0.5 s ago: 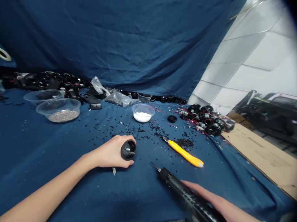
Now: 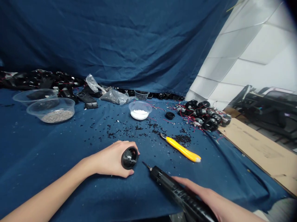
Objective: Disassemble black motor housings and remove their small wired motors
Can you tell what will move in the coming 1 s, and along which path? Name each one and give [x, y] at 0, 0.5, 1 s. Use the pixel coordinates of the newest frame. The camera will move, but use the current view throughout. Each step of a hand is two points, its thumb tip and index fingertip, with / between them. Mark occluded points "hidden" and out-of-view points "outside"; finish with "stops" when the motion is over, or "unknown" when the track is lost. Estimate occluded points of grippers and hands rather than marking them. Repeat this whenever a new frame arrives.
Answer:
round black motor housing with wired motor: [129, 158] [143, 165] [146, 166]
left hand: [131, 171]/[139, 156] [145, 180]/[155, 156] [147, 180]/[158, 153]

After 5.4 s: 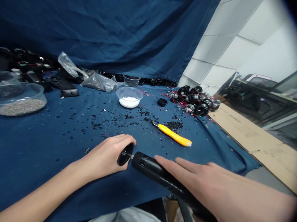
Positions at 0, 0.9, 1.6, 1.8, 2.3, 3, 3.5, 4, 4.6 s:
round black motor housing with wired motor: [125, 154] [105, 117] [117, 116] [116, 116] [119, 116] [107, 116] stops
black electric screwdriver: [169, 180] [147, 136] [151, 139] stops
left hand: [123, 156]/[134, 148] [100, 118]/[111, 108] [112, 118]/[113, 109] [111, 115]/[113, 117] [116, 124]/[110, 127] [108, 128]/[111, 106] [107, 127]/[111, 110] stops
right hand: [197, 197]/[155, 162] [140, 133]/[137, 119] [123, 108]/[116, 110] [122, 109]/[116, 113] [123, 107]/[119, 108] [104, 123]/[105, 114] [101, 125]/[103, 115] stops

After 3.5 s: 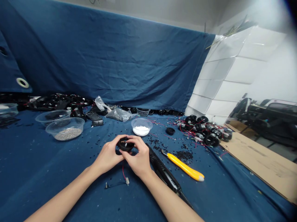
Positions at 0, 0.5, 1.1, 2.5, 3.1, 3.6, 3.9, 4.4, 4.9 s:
round black motor housing with wired motor: [125, 144] [126, 145] [126, 145] [125, 142] [126, 151] [127, 158] [129, 163] [130, 165] [130, 166]
yellow utility knife: [184, 166] [184, 166] [184, 166] [184, 166] [176, 159] [149, 175] [150, 175] [150, 177] [151, 178]
left hand: [125, 152]/[129, 138] [125, 152]/[129, 138] [125, 152]/[129, 138] [129, 150]/[129, 139] [135, 161]/[136, 143] [140, 180]/[139, 151] [143, 188]/[141, 155] [144, 186]/[142, 157] [145, 185]/[143, 158]
right hand: [122, 150]/[125, 143] [123, 150]/[126, 143] [122, 150]/[125, 144] [126, 148]/[130, 136] [175, 162]/[177, 163] [150, 184]/[149, 174] [152, 186]/[151, 173] [154, 187]/[153, 173] [155, 188]/[154, 174]

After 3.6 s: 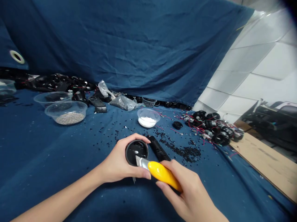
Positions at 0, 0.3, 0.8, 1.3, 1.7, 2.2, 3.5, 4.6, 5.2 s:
round black motor housing with wired motor: [136, 152] [139, 157] [139, 160] [140, 162] [140, 162] [140, 161] [145, 171] [142, 161] [145, 176]
yellow utility knife: [162, 174] [165, 175] [166, 177] [166, 179] [166, 179] [166, 179] [165, 159] [175, 173] [173, 183]
left hand: [152, 179]/[149, 144] [156, 189]/[152, 150] [158, 186]/[154, 152] [159, 186]/[154, 154] [155, 183]/[154, 155] [157, 181]/[153, 155] [150, 170]/[149, 151] [156, 185]/[156, 144] [158, 214]/[161, 148]
right hand: [160, 182]/[159, 171] [163, 185]/[163, 170] [166, 187]/[165, 172] [167, 188]/[167, 172] [166, 189]/[166, 174] [166, 188]/[165, 172] [150, 164]/[152, 155] [166, 180]/[164, 174] [157, 185]/[159, 180]

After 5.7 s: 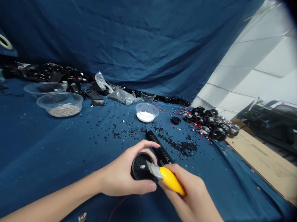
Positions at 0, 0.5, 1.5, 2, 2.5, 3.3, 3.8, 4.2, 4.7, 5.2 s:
round black motor housing with wired motor: [143, 168] [142, 173] [142, 171] [142, 175] [142, 176] [142, 174] [142, 173] [142, 174] [142, 174] [141, 177]
yellow utility knife: [170, 179] [167, 190] [166, 187] [167, 193] [168, 193] [166, 191] [167, 188] [168, 193] [167, 191] [164, 195]
left hand: [157, 191]/[161, 148] [157, 197]/[162, 157] [157, 187]/[161, 160] [160, 203]/[163, 159] [158, 199]/[164, 160] [157, 195]/[161, 163] [157, 187]/[160, 164] [161, 200]/[162, 158] [158, 195]/[161, 160] [164, 218]/[163, 163]
right hand: [163, 183]/[159, 181] [159, 195]/[168, 199] [159, 191]/[168, 196] [157, 197]/[169, 202] [158, 195]/[170, 201] [157, 193]/[167, 199] [159, 190]/[165, 193] [158, 197]/[167, 201] [157, 194]/[166, 200] [157, 197]/[165, 203]

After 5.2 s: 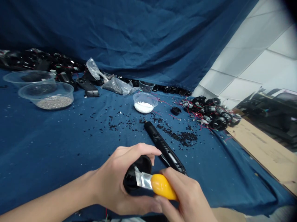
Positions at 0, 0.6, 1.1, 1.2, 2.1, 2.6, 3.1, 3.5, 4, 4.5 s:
round black motor housing with wired motor: [137, 173] [137, 173] [135, 164] [135, 163] [139, 172] [138, 172] [139, 174] stops
yellow utility knife: [163, 187] [162, 188] [181, 167] [190, 162] [171, 186] [170, 185] [170, 187] [170, 187] [171, 186] [170, 188]
left hand: [163, 216]/[162, 156] [156, 195]/[162, 161] [157, 190]/[156, 148] [158, 196]/[154, 140] [161, 200]/[162, 148] [160, 197]/[161, 149] [160, 197]/[162, 146] [159, 199]/[162, 148] [159, 195]/[162, 151] [159, 198]/[162, 148]
right hand: [155, 190]/[164, 194] [152, 192]/[163, 196] [171, 170]/[175, 173] [180, 165]/[182, 170] [161, 193]/[171, 193] [159, 192]/[165, 187] [158, 196]/[166, 189] [159, 197]/[166, 189] [158, 191]/[164, 185] [159, 196]/[166, 189]

